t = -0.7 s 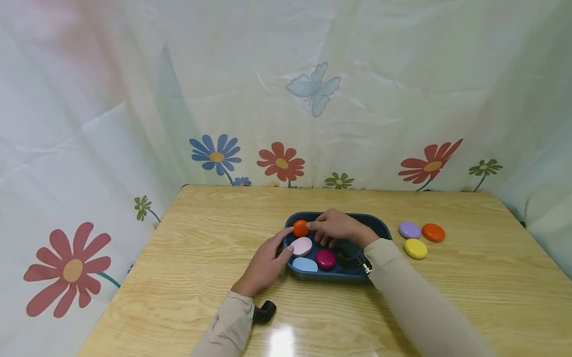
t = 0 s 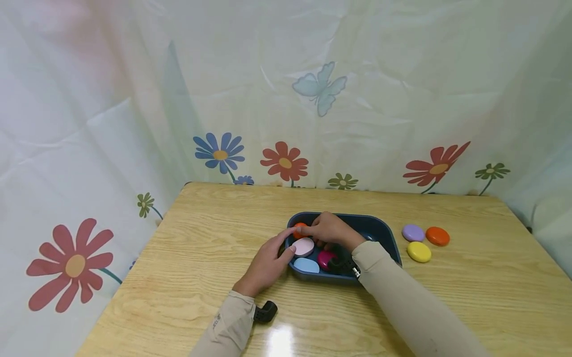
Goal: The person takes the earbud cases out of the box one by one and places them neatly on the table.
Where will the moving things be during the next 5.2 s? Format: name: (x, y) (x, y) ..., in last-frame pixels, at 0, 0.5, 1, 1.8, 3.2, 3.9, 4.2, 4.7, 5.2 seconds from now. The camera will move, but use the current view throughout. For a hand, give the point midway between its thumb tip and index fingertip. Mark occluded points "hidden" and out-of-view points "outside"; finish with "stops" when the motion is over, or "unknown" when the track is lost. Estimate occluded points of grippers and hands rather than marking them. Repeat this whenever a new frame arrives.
round orange earbud case: (299, 230) (299, 232) (300, 232) (318, 214) (352, 227) (385, 228) (393, 229) (420, 228) (439, 233)
right hand: (317, 236) (317, 237) (318, 236) (330, 214) (361, 228) (389, 230) (398, 229) (424, 229) (445, 228)

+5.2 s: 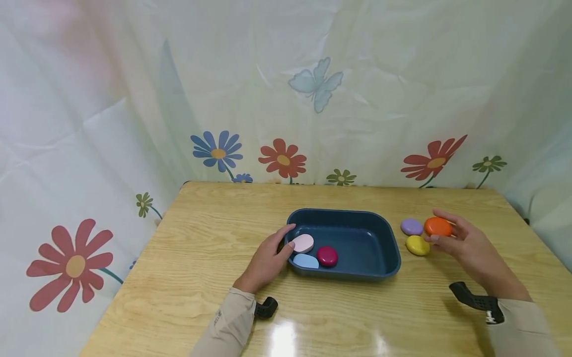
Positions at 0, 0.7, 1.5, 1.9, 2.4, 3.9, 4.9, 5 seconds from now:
round orange earbud case: (437, 227) (451, 243) (442, 247) stops
right hand: (443, 222) (459, 241) (458, 245) (462, 242) (460, 228) (373, 212) (339, 235) (340, 239)

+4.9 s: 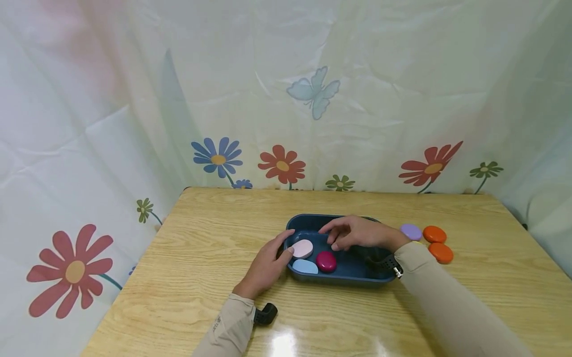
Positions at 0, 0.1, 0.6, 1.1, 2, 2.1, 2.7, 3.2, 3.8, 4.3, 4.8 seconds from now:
round magenta earbud case: (326, 261) (326, 261) (326, 261) (326, 260) (329, 251) (330, 249) (333, 233) (343, 227) (360, 227) (375, 232) (397, 230)
right hand: (338, 239) (339, 244) (340, 255) (338, 260) (342, 250) (342, 249) (345, 233) (353, 224) (372, 222) (386, 229) (405, 229)

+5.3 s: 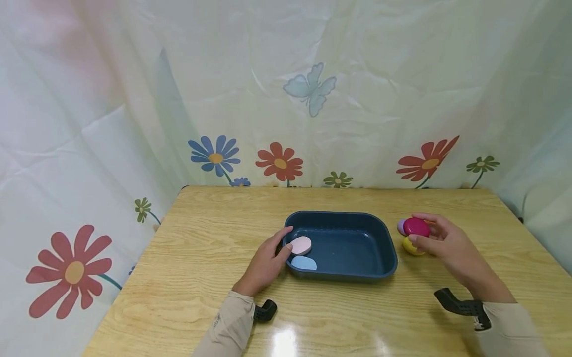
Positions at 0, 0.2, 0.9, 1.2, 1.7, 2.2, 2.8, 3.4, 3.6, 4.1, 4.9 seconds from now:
round magenta earbud case: (416, 228) (419, 234) (422, 255) (423, 263) stops
right hand: (424, 226) (427, 230) (430, 253) (431, 262) (431, 262) (431, 264) (430, 261) (431, 245) (423, 237) (398, 222) (355, 216)

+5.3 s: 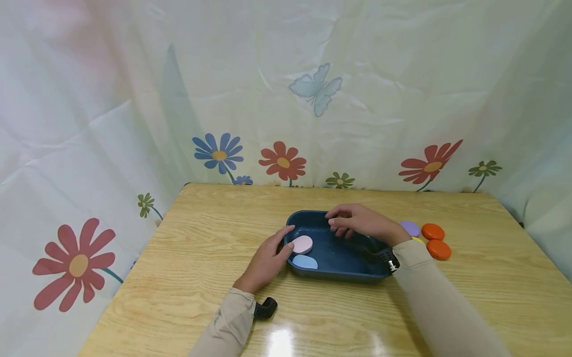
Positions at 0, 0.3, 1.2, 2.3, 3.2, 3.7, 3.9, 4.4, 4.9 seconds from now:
oval pale pink earbud case: (301, 244) (301, 244) (302, 244) (309, 235) (329, 223) (347, 223) (355, 224) (378, 227) (408, 229)
right hand: (340, 220) (328, 227) (316, 244) (323, 235) (341, 220) (359, 219) (367, 218) (391, 222) (421, 224)

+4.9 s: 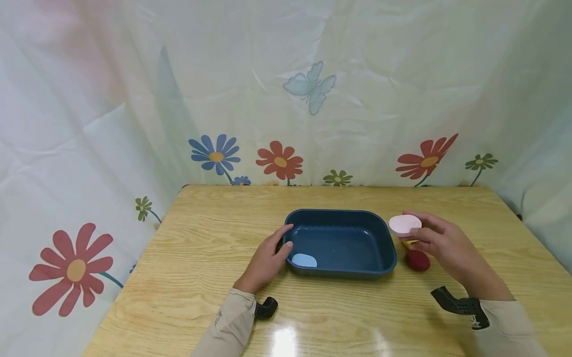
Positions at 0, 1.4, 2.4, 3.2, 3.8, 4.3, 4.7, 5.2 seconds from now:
oval pale pink earbud case: (405, 225) (448, 243) (445, 258) stops
right hand: (418, 220) (462, 237) (462, 253) (458, 239) (406, 221) (362, 221) (339, 230) (328, 245)

